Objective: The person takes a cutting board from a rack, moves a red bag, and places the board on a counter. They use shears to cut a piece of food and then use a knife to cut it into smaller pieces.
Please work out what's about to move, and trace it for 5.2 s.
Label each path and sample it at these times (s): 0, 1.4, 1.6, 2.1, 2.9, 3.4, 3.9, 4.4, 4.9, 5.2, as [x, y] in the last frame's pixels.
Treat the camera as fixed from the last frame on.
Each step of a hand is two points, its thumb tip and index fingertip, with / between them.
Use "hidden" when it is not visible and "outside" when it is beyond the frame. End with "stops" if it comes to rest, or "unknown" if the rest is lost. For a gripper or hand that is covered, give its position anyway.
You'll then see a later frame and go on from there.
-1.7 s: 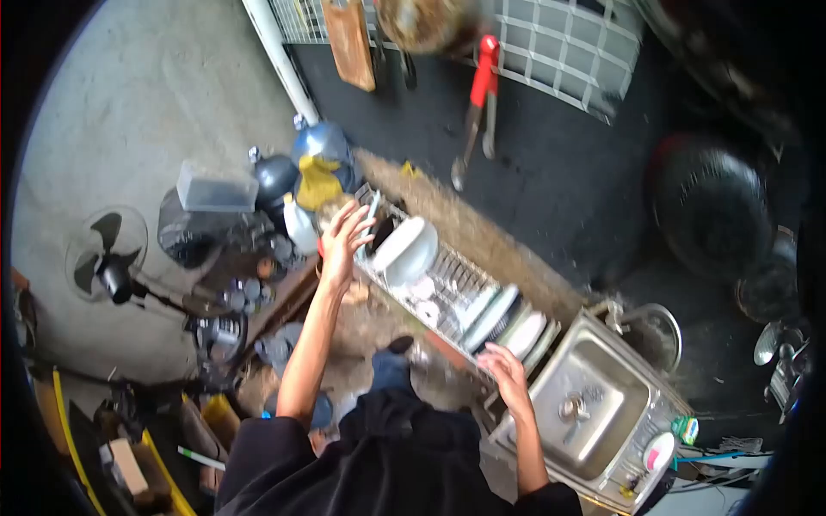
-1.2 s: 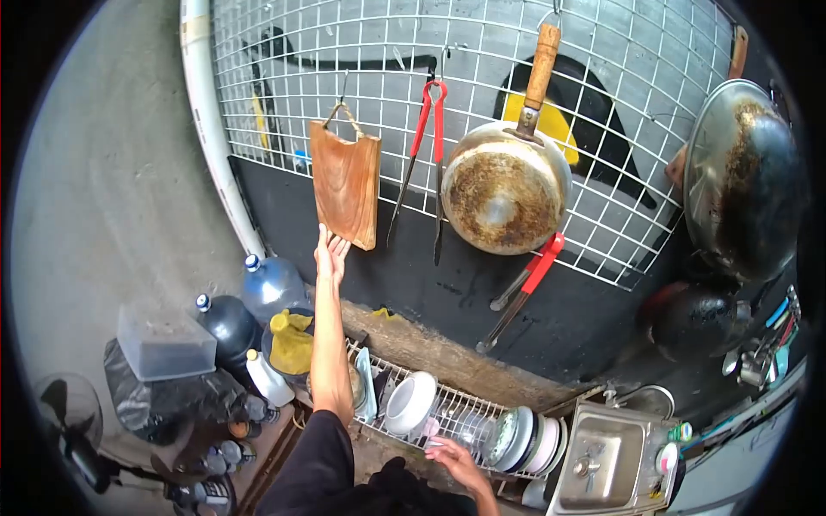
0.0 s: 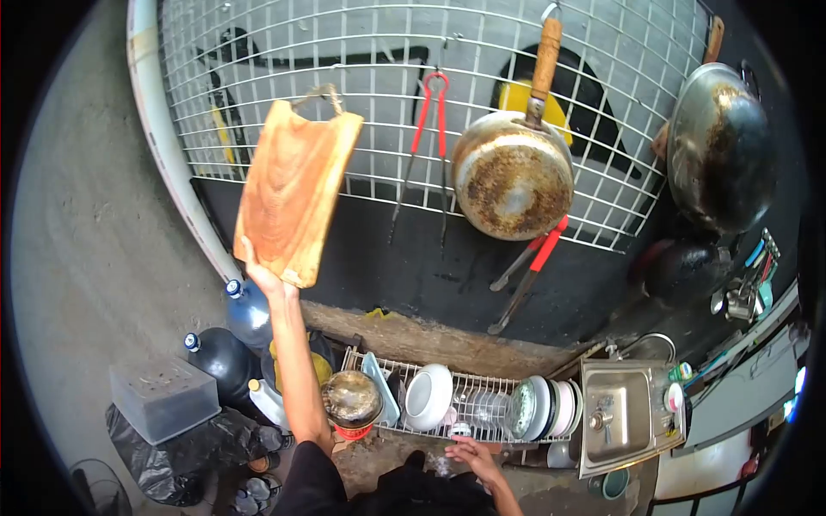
wooden cutting board: [294, 191] [575, 455] [621, 481] [655, 513] [704, 497] hidden [707, 512] [703, 481] [685, 469] [687, 463]
left hand: [245, 235]/[264, 218] [549, 397]/[551, 404] [613, 401]/[619, 401] [679, 474]/[681, 494] [721, 463]/[724, 476] [721, 485]/[714, 499] [716, 500]/[709, 502] [695, 477]/[689, 479] [662, 477]/[656, 480] [664, 471]/[659, 474]
right hand: [455, 447]/[452, 436] [596, 475]/[592, 465] [644, 504]/[640, 497] outside outside unknown

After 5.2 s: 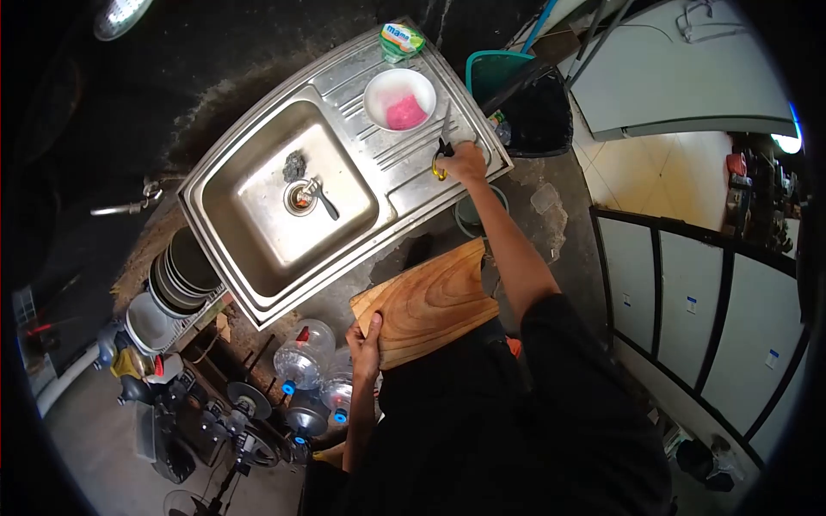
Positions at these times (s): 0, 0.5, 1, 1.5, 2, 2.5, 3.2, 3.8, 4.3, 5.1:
wooden cutting board: [426, 304] [439, 298] [441, 280] [593, 285] [672, 353] [677, 406] [680, 401] [693, 413] [686, 435] [680, 467]
black and yellow kitchen shears: [447, 146] [545, 175] [607, 231] [621, 289] [660, 407] [639, 435] [632, 410] [667, 431] [672, 457] [661, 467]
left hand: [375, 314]/[379, 311] [373, 304]/[379, 298] [384, 286]/[388, 280] [577, 280]/[569, 266] [678, 339]/[673, 328] [694, 388]/[686, 384] [692, 384]/[687, 383] [704, 396]/[699, 394] [696, 426]/[694, 424] [693, 460]/[689, 458]
right hand: [446, 164]/[457, 152] [583, 197]/[521, 186] [649, 290]/[576, 248] [614, 319]/[628, 300] [653, 428]/[658, 405] [630, 451]/[642, 425] [638, 404]/[627, 411] [673, 432]/[666, 425] [678, 456]/[672, 450] [669, 461]/[658, 469]

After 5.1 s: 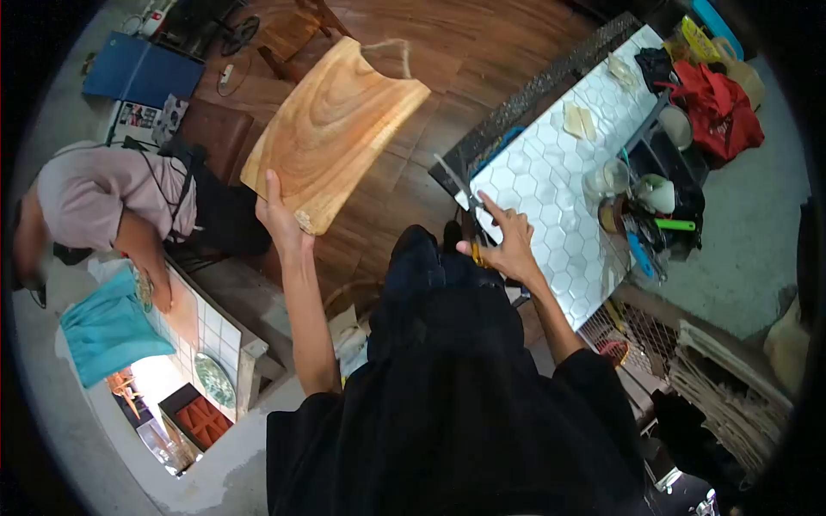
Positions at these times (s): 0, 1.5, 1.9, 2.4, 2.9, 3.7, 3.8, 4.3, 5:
wooden cutting board: [332, 132] [472, 70] [528, 71] [562, 99] [585, 111] stops
black and yellow kitchen shears: [471, 209] [542, 58] [586, 74] [577, 102] [565, 95] [585, 88] [580, 93] [567, 102] [542, 108]
left hand: [271, 167]/[282, 157] [463, 27]/[464, 33] [541, 31]/[539, 37] [593, 72]/[590, 76] [611, 87]/[611, 90] [593, 84]/[607, 90] [574, 87]/[595, 95] [572, 91]/[589, 102] [585, 145]/[586, 146]
right hand: [460, 251]/[480, 199] [527, 49]/[532, 58] [576, 63]/[582, 74] [577, 92]/[575, 103] [564, 84]/[562, 96] [582, 78]/[585, 89] [577, 79]/[578, 94] [566, 88]/[563, 101] [546, 90]/[542, 113]

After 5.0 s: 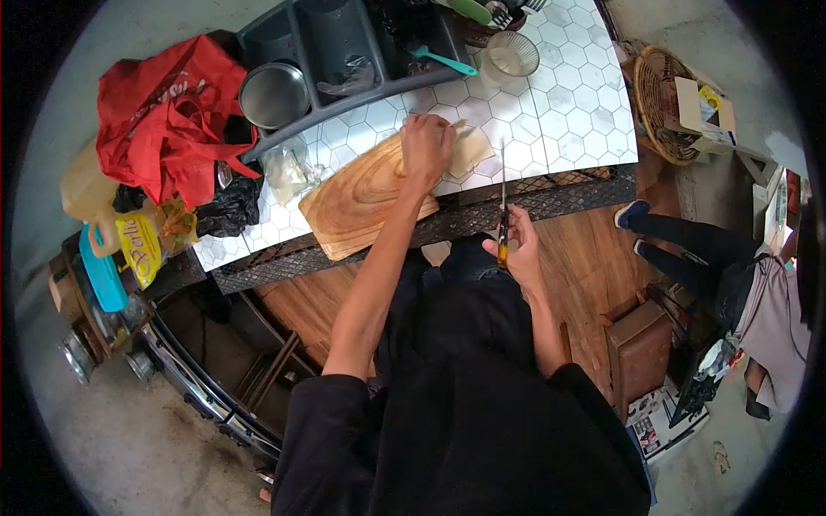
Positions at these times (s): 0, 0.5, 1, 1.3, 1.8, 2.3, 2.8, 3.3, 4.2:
black and yellow kitchen shears: [503, 217] [479, 186] [443, 239] [427, 244] [411, 231] [403, 228] [404, 234] [401, 235] [402, 226]
pale folded dough sheet: [467, 150] [397, 163] [388, 173] [388, 180] [386, 179] [385, 181] [384, 184] stops
left hand: [451, 130]/[445, 128] [380, 155]/[381, 157] [383, 196]/[381, 194] [378, 199]/[379, 199] [376, 195]/[381, 199] [379, 197]/[385, 199] [379, 197]/[385, 198] [378, 197]/[384, 199] [364, 183]/[373, 196]
right hand: [481, 243]/[501, 209] [465, 202]/[480, 188] [446, 258]/[446, 244] [433, 263]/[434, 256] [411, 246]/[412, 241] [402, 241]/[406, 238] [403, 247]/[408, 244] [400, 245]/[410, 245] [400, 238]/[409, 238]

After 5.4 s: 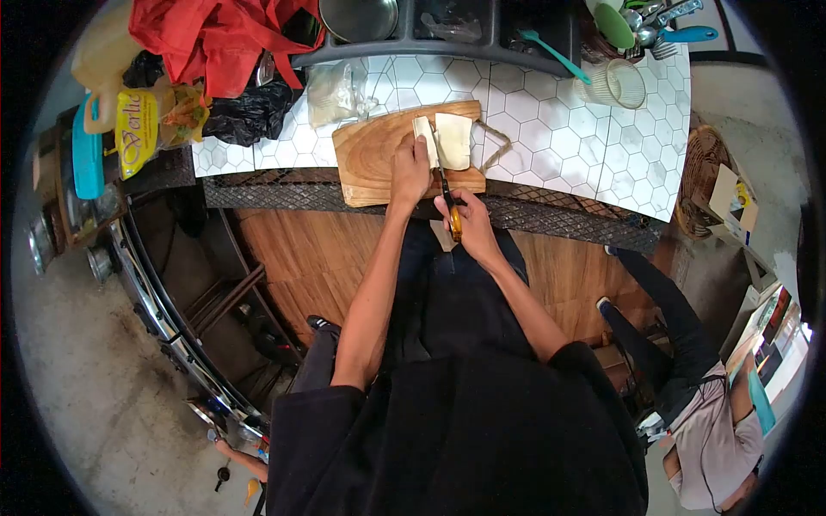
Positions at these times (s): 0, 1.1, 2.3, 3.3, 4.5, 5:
black and yellow kitchen shears: [447, 191] [439, 178] [531, 143] stops
pale dough strip: hidden [417, 147] [428, 147] [383, 161] [384, 150] [381, 148]
narrow pale dough strip: hidden hidden hidden [451, 123] [424, 151] [416, 155]
left hand: [420, 136]/[429, 148] [411, 140]/[422, 145] [429, 158]/[434, 168] [374, 172]/[374, 169] [427, 188]/[422, 153] [413, 190]/[406, 158]
right hand: [436, 200]/[443, 206] [431, 194]/[435, 189] [437, 190]/[442, 163] [445, 150]/[445, 144] [453, 150]/[468, 127] [458, 131]/[475, 116]

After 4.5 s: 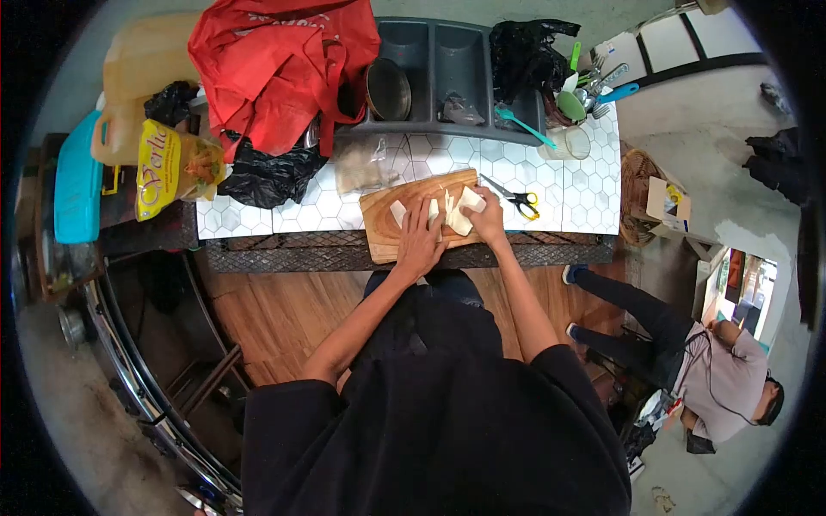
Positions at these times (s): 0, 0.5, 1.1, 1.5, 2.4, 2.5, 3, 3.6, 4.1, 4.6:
pale folded dough sheet: [462, 210] [467, 205] [472, 196] stops
red fabric bag: [284, 71] [284, 71] [273, 55] [270, 42] [271, 36] [261, 32] [243, 35] [251, 42] [250, 30] [252, 34]
round gold Wafello tin lid: [388, 89] [388, 89] [387, 79] [423, 75] stops
left hand: [447, 240]/[442, 212] [437, 243]/[432, 216] [340, 132]/[345, 113] [325, 78]/[319, 76] [338, 45]/[308, 33] [308, 28]/[290, 29] [262, 9]/[258, 9] [293, 30]/[279, 26] [290, 23]/[280, 25] [301, 28]/[285, 26]
right hand: [461, 209]/[471, 190] [468, 193]/[478, 180] [374, 100]/[382, 101] [430, 80]/[449, 69] [304, 82]/[306, 57] [301, 79]/[302, 50] [322, 118]/[331, 109] [331, 109]/[350, 89] [338, 101]/[348, 81] [351, 94]/[359, 79]

